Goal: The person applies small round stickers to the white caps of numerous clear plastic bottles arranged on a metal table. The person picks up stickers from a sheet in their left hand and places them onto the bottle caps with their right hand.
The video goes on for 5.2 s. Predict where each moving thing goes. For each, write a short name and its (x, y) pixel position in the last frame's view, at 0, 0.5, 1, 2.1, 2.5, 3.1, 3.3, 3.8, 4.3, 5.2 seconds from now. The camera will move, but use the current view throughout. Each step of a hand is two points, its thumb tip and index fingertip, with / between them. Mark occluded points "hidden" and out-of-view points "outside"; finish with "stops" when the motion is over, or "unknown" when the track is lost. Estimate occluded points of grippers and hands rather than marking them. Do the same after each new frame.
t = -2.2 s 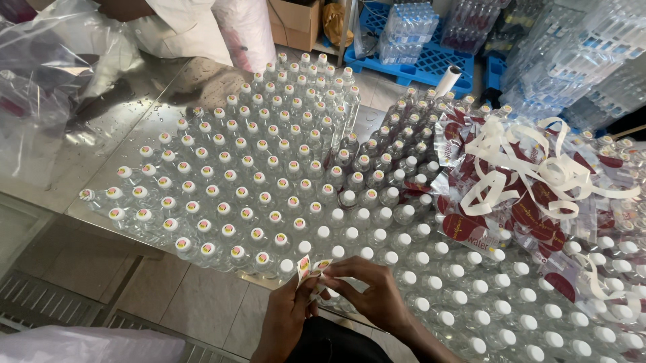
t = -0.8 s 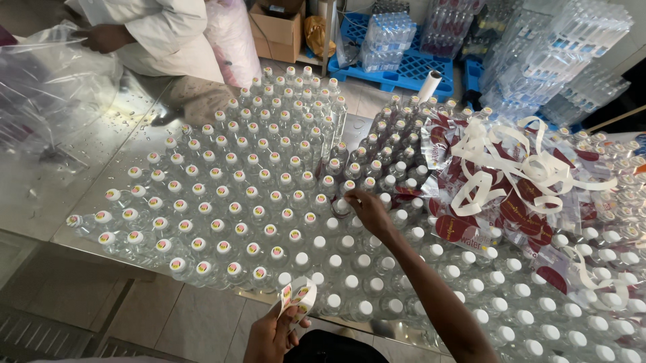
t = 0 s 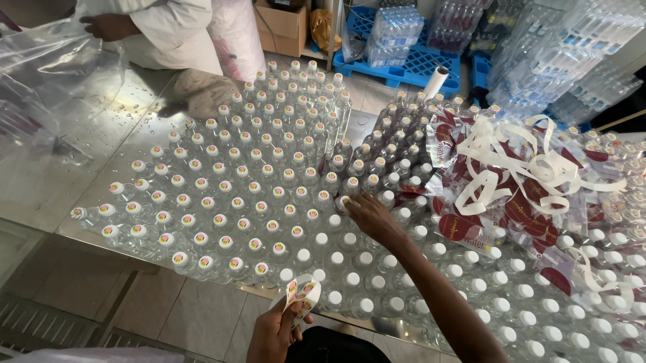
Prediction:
white strip of round stickers: (302, 293) (289, 278) (324, 278) (321, 291) (314, 292) (314, 291) (313, 288) (303, 277) (321, 269) (316, 281)
round pink and yellow sticker: hidden hidden (336, 271) (373, 223) (395, 192) (390, 194) stops
round pink and yellow sticker: hidden hidden hidden hidden hidden hidden hidden hidden (330, 260) (322, 285)
left hand: (295, 302)/(306, 293) (293, 282)/(306, 289) (324, 288)/(333, 283) (315, 298)/(322, 278) (307, 300)/(318, 291) (307, 300)/(319, 299) (306, 297)/(317, 292) (303, 283)/(315, 292) (323, 281)/(334, 280) (316, 295)/(325, 281)
right hand: (349, 213)/(345, 204) (347, 236)/(344, 221) (338, 284)/(337, 277) (377, 223)/(375, 225) (397, 194)/(396, 190) (392, 199)/(389, 195) (394, 206)/(387, 199) (383, 223)/(380, 213) (335, 285)/(333, 276) (323, 291)/(322, 293)

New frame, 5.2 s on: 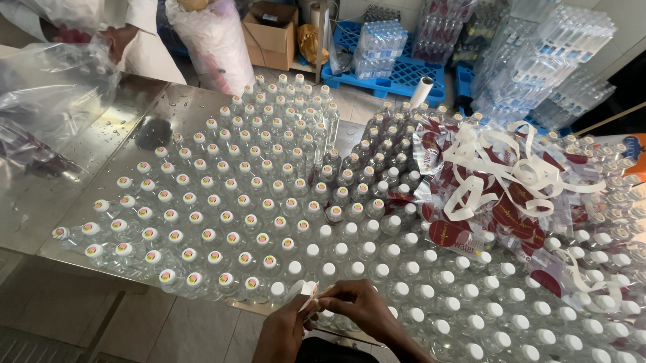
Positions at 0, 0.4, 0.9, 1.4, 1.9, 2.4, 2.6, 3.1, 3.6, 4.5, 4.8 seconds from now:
white strip of round stickers: (310, 292) (306, 295) (299, 296) (303, 292) (302, 286) (295, 263) (303, 268) (320, 288) (314, 286) (301, 289) (297, 289)
round pink and yellow sticker: (316, 296) (341, 247) (357, 223) (354, 227) stops
round pink and yellow sticker: hidden hidden hidden hidden hidden (304, 253) (313, 261) (327, 287) (331, 246) (329, 230) (326, 231)
left hand: (310, 307)/(319, 292) (300, 308)/(308, 309) (287, 307)/(295, 305) (294, 303)/(300, 289) (295, 296)/(304, 291) (302, 274)/(313, 276) (309, 280)/(321, 279) (315, 296)/(331, 285) (306, 301)/(314, 303) (289, 305)/(300, 291) (286, 303)/(300, 301)
right hand: (317, 303)/(316, 305) (347, 244)/(344, 242) (358, 225)/(356, 220) (354, 231)/(352, 228) (372, 248)/(352, 228) (310, 290)/(308, 275) (319, 281)/(320, 274) (331, 286)/(326, 285) (334, 244)/(330, 247) (330, 234)/(328, 230) (333, 247)/(328, 233)

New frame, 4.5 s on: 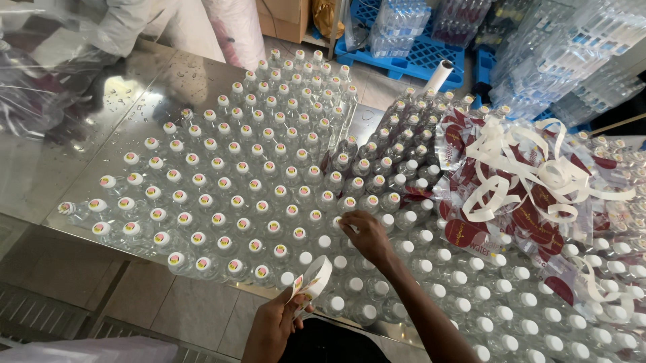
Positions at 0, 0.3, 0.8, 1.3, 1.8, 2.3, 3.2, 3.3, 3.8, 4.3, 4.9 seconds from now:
white strip of round stickers: (310, 281) (306, 282) (288, 273) (306, 287) (303, 298) (303, 302) (267, 315) (263, 318) (230, 313) (201, 317) (300, 320)
round pink and yellow sticker: hidden hidden (299, 260) (318, 282) (313, 299) (344, 262) (356, 240) (356, 240) (352, 241) stops
left hand: (298, 298)/(309, 283) (294, 296)/(309, 294) (295, 283)/(306, 281) (304, 298)/(317, 296) (303, 312)/(315, 306) (295, 321)/(299, 299) (263, 328)/(278, 324) (260, 330)/(275, 333) (240, 323)/(255, 338) (220, 329)/(237, 335) (312, 328)/(323, 323)
right hand: (341, 225)/(339, 221) (343, 239)/(339, 225) (306, 305)/(304, 288) (315, 302)/(314, 297) (318, 309)/(317, 308) (346, 262)/(344, 259) (357, 243)/(356, 240) (357, 244)/(356, 243) (356, 258)/(353, 240) (393, 305)/(404, 283) (332, 351)/(329, 340)

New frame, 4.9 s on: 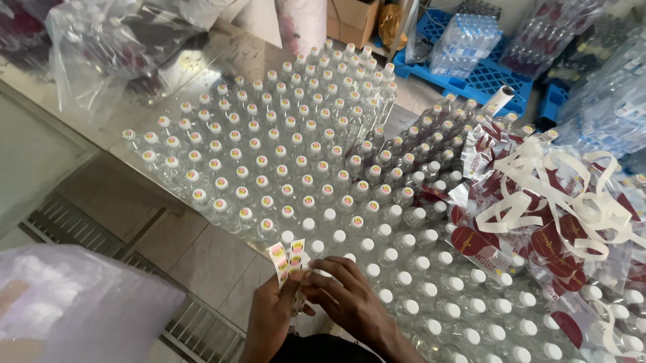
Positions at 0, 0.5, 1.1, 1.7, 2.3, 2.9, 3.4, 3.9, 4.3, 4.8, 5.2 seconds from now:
white strip of round stickers: (289, 260) (296, 279) (287, 295) (253, 276) (256, 269) (255, 260) (264, 254) (275, 244) (286, 255) (283, 282) (276, 282)
round pink and yellow sticker: (297, 247) (308, 273) (297, 294) (342, 210) (338, 213) (334, 213) (333, 213) (329, 219) stops
round pink and yellow sticker: hidden hidden hidden hidden hidden hidden hidden (283, 233) (295, 249) (287, 280) (297, 247)
left hand: (298, 272)/(310, 275) (300, 291)/(311, 291) (287, 306)/(293, 306) (246, 282)/(260, 277) (248, 275)/(260, 283) (251, 265)/(261, 274) (264, 260)/(269, 277) (286, 253)/(297, 263) (287, 265)/(300, 268) (283, 289)/(296, 289) (272, 288)/(282, 295)
right hand: (309, 292)/(308, 279) (307, 303)/(308, 288) (291, 300)/(291, 298) (340, 213)/(340, 210) (337, 214)/(337, 211) (333, 222)/(330, 214) (333, 231)/(331, 214) (292, 268)/(292, 255) (296, 264)/(299, 260) (292, 279)/(294, 284) (304, 249)/(304, 253)

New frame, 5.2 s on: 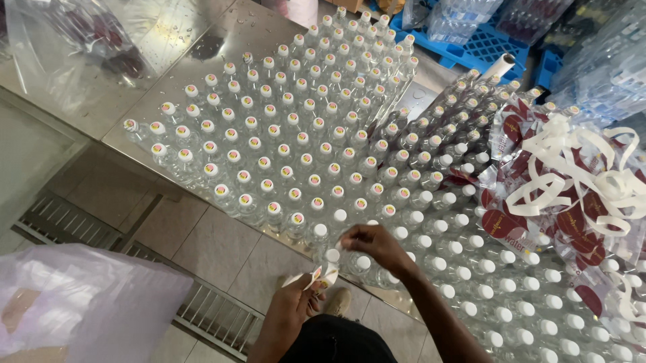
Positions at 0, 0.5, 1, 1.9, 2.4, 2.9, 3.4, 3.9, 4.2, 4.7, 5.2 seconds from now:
white strip of round stickers: (316, 278) (304, 276) (308, 273) (298, 263) (287, 254) (289, 266) (291, 283) (276, 268) (275, 267) (271, 263) (259, 261)
round pink and yellow sticker: (339, 244) (347, 211) (345, 212) (339, 215) (339, 215) hidden hidden hidden hidden hidden hidden
round pink and yellow sticker: hidden hidden hidden hidden (298, 245) (301, 265) (300, 280) (326, 226) (324, 228) (320, 230) (337, 216)
left hand: (313, 285)/(323, 291) (297, 287)/(309, 289) (303, 280)/(314, 285) (297, 272)/(309, 279) (294, 264)/(309, 270) (286, 273)/(294, 279) (279, 291)/(298, 289) (271, 274)/(282, 286) (271, 274)/(281, 286) (267, 272)/(277, 282) (255, 270)/(270, 278)
right hand: (343, 244)/(341, 246) (350, 213)/(348, 210) (348, 214)/(346, 211) (348, 227)/(344, 216) (303, 273)/(303, 262) (293, 277)/(298, 265) (300, 279)/(295, 280) (328, 228)/(326, 224) (326, 232)/(324, 227) (332, 245)/(321, 232) (304, 243)/(319, 205)

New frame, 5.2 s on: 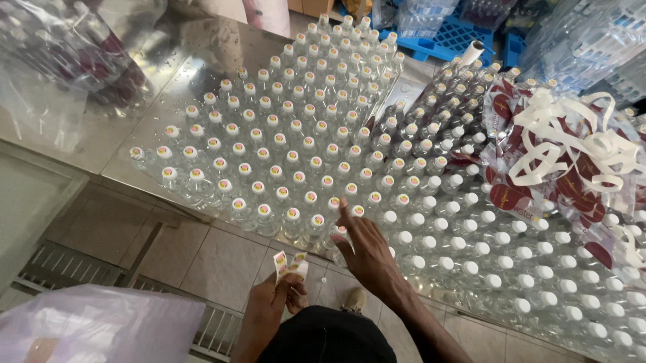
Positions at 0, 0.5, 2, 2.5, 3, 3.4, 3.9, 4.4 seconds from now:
white strip of round stickers: (290, 267) (283, 258) (376, 273) (372, 280) (350, 296) (378, 295) (370, 284) (374, 289)
round pink and yellow sticker: hidden (295, 253) (387, 268) (381, 273) (382, 280) (382, 286) (377, 278) (384, 287)
left hand: (287, 276)/(302, 282) (295, 266)/(307, 268) unknown
right hand: (333, 241)/(345, 201) (307, 277)/(301, 268) (387, 289)/(391, 290) (403, 294)/(399, 292) (407, 322)/(399, 323) (405, 303)/(403, 301) (392, 297)/(389, 291) (390, 286)/(384, 287)

